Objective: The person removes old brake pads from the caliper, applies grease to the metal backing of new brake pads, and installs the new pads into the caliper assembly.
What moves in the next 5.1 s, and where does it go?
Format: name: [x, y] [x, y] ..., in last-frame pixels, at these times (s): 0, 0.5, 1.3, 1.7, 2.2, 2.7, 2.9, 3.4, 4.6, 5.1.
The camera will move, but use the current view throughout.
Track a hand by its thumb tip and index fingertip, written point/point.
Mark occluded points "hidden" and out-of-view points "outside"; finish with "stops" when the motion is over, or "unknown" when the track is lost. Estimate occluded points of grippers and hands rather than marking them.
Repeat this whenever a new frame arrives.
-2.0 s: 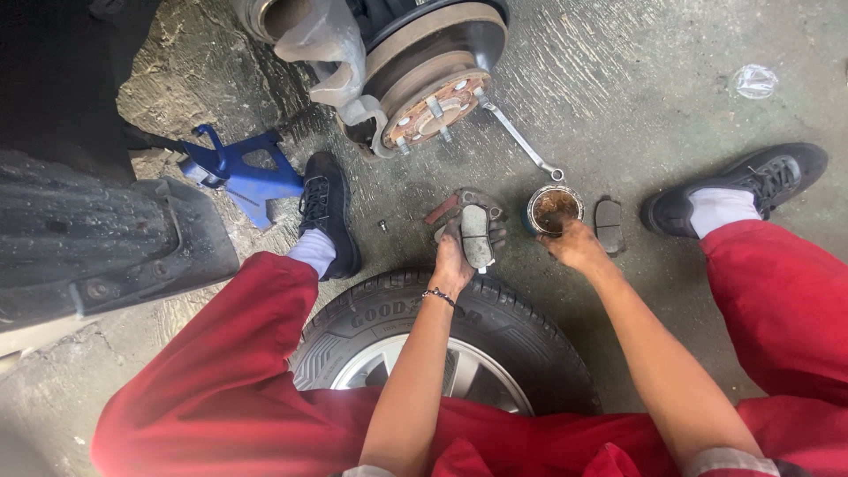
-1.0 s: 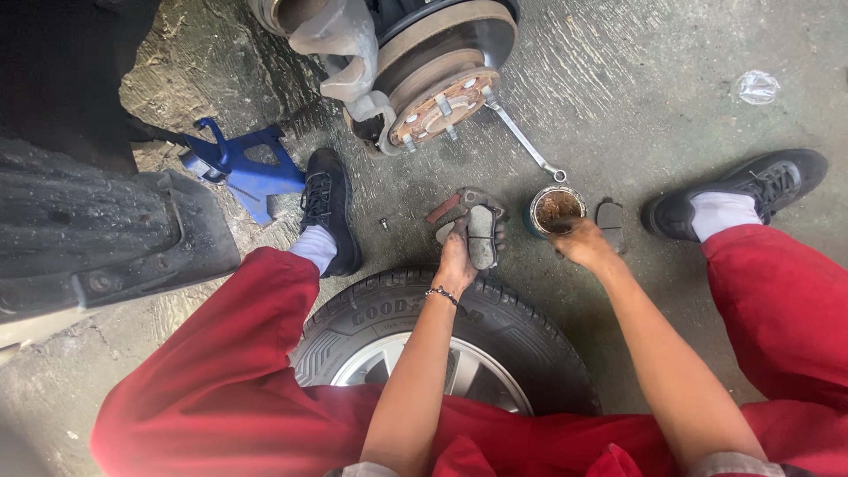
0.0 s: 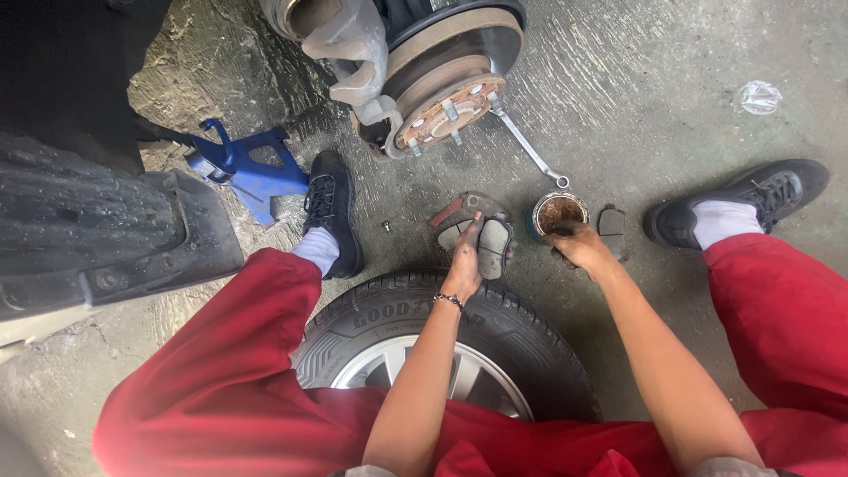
grey brake pad with black metal backing: [494, 248] [504, 247] [582, 276] [574, 280] [568, 277] [551, 242] [551, 235] [556, 231] [559, 246] [571, 252]
left hand: [475, 216]/[501, 222] [503, 226]/[513, 224] [599, 309]/[593, 263] [589, 315]/[586, 252] [585, 312]/[582, 246] [583, 265]/[572, 231] [584, 251]/[572, 224] [591, 245]/[577, 215] [588, 259]/[571, 229] [593, 276]/[585, 231]
right hand: [546, 238]/[547, 232] [565, 187]/[562, 169] [603, 309]/[632, 248] [604, 313]/[635, 265] [599, 309]/[641, 259] [584, 293]/[621, 226] [576, 296]/[612, 223] [584, 279]/[619, 217] [594, 291]/[634, 244] [595, 289]/[627, 232]

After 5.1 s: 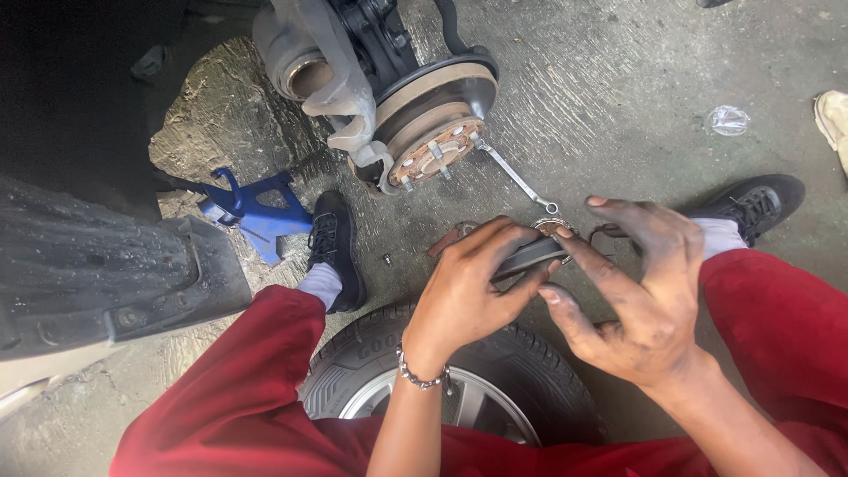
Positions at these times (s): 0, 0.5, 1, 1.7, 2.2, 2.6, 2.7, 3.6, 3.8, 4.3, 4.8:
grey brake pad with black metal backing: [526, 258] [526, 253] [521, 254] [520, 261] [519, 255] [517, 240] [521, 241] [528, 239] stops
left hand: [547, 278]/[536, 238] [551, 271]/[534, 235] [545, 268]/[532, 243] [540, 269]/[535, 250] [518, 228]/[539, 212] [480, 214]/[511, 203] [484, 216]/[515, 205] [487, 220]/[506, 196] [494, 219]/[515, 207] [490, 218]/[505, 193] [491, 221]/[511, 202]
right hand: [546, 290]/[566, 237] [555, 285]/[578, 233] [556, 298]/[580, 245] [555, 301]/[581, 252] [561, 305]/[589, 251] [539, 320]/[591, 281] [548, 311]/[594, 276] [572, 303]/[611, 270] [572, 304]/[603, 253] [583, 294]/[613, 270] [578, 301]/[616, 271]

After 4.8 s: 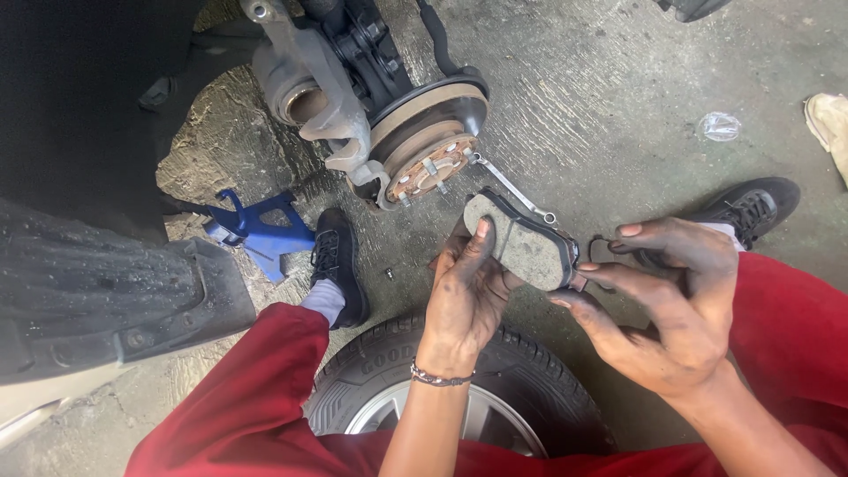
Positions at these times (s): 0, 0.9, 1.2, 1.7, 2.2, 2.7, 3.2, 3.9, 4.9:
grey brake pad with black metal backing: [519, 241] [529, 252] [522, 247] [483, 219] [478, 215] [480, 209] [486, 207] [505, 222] [512, 235]
left hand: [480, 224]/[500, 206] [490, 234]/[517, 224] [485, 230]/[511, 217] [448, 205]/[461, 186] [443, 205]/[454, 185] [444, 201]/[456, 183] [456, 205]/[478, 195] [471, 228]/[496, 213] [463, 247]/[490, 230]
right hand: [565, 298]/[599, 267] [565, 312]/[596, 288] [561, 311]/[589, 282] [544, 278]/[543, 230] [541, 283]/[548, 249] [544, 279]/[546, 258] [567, 219]/[586, 188] [553, 300]/[573, 230] [561, 282]/[572, 219]

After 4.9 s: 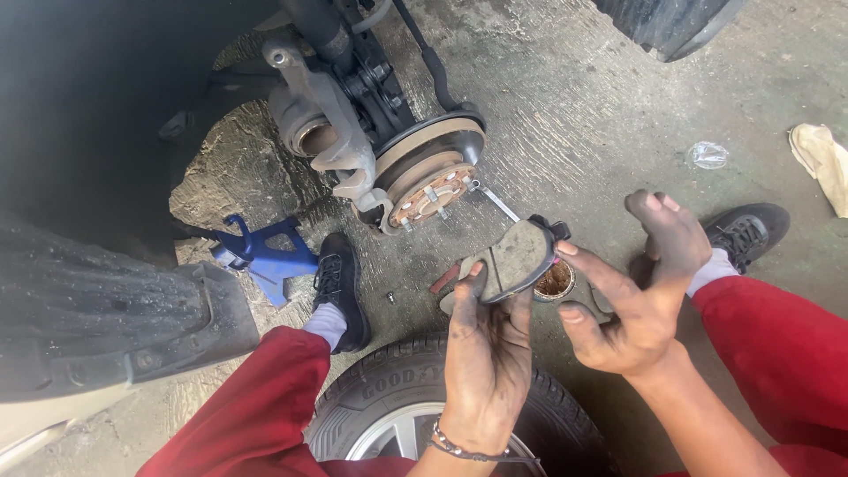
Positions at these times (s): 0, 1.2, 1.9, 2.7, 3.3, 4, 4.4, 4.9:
grey brake pad with black metal backing: [510, 261] [522, 270] [522, 263] [505, 276] [507, 285] [555, 248] [520, 234] [530, 264]
left hand: [463, 273]/[488, 256] [479, 274]/[497, 255] [477, 271]/[500, 247] [469, 277]/[452, 241] [478, 304]/[449, 272] [518, 269]/[540, 242] [503, 265]/[529, 246] [512, 284]/[478, 274]
right hand: [557, 308]/[566, 247] [570, 301]/[603, 264] [563, 285]/[598, 260] [566, 314]/[575, 246] [580, 301]/[601, 263] [597, 248]/[620, 221] [554, 271]/[569, 226] [573, 271]/[598, 207]

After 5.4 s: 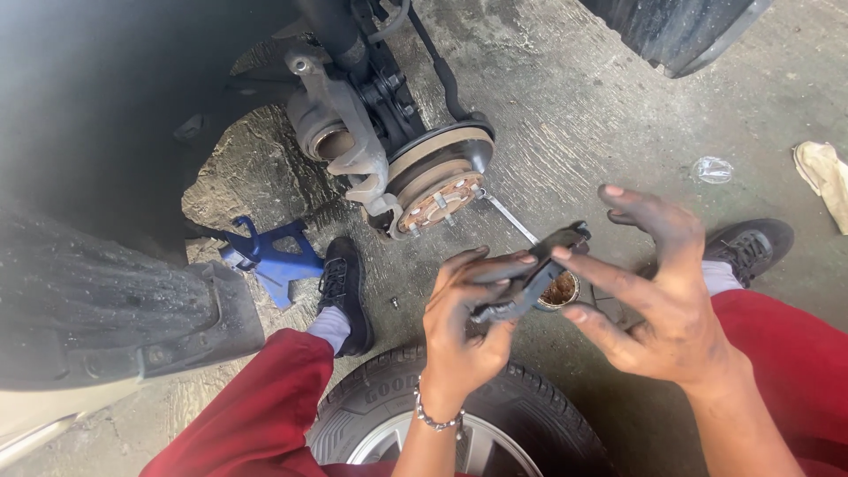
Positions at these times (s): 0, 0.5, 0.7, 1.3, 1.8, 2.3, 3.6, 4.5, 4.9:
grey brake pad with black metal backing: [533, 276] [519, 278] [517, 277] [530, 272] [508, 269] [467, 249] [512, 264] [489, 269] [442, 262]
left hand: [525, 298]/[493, 290] [521, 306]/[476, 298] [513, 299]/[472, 294] [524, 302]/[504, 294] [511, 286]/[475, 281] [468, 265]/[437, 261] [507, 285]/[481, 271] [496, 281]/[463, 272] [466, 272]/[439, 249]
right hand: [561, 305]/[568, 250] [569, 302]/[590, 232] [581, 302]/[602, 231] [527, 367]/[534, 298] [587, 302]/[577, 253] [533, 313]/[553, 291] [506, 354]/[503, 259] [535, 290]/[545, 240] [475, 314]/[478, 259]

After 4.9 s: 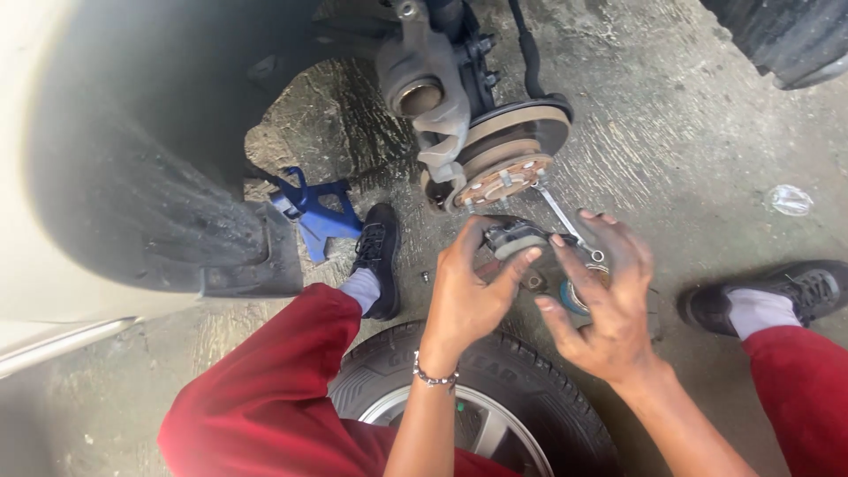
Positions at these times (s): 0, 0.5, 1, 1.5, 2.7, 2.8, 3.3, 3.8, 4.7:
grey brake pad with black metal backing: [514, 238] [471, 234] [397, 232] [403, 214] [427, 192] [426, 193] [433, 194] [432, 187] [427, 284]
left hand: [538, 253]/[512, 225] [490, 247]/[462, 216] [415, 235]/[387, 217] [418, 216]/[391, 203] [442, 199]/[422, 178] [443, 201]/[423, 178] [444, 205]/[424, 184] [438, 199]/[423, 177] [404, 274]/[419, 256]
right hand: [537, 297]/[555, 242] [503, 288]/[512, 241] [499, 316]/[512, 285] [505, 337]/[537, 354] [503, 335]/[534, 355] [503, 335]/[534, 353] [506, 342]/[519, 342] [502, 333]/[530, 347] [450, 288]/[436, 281]

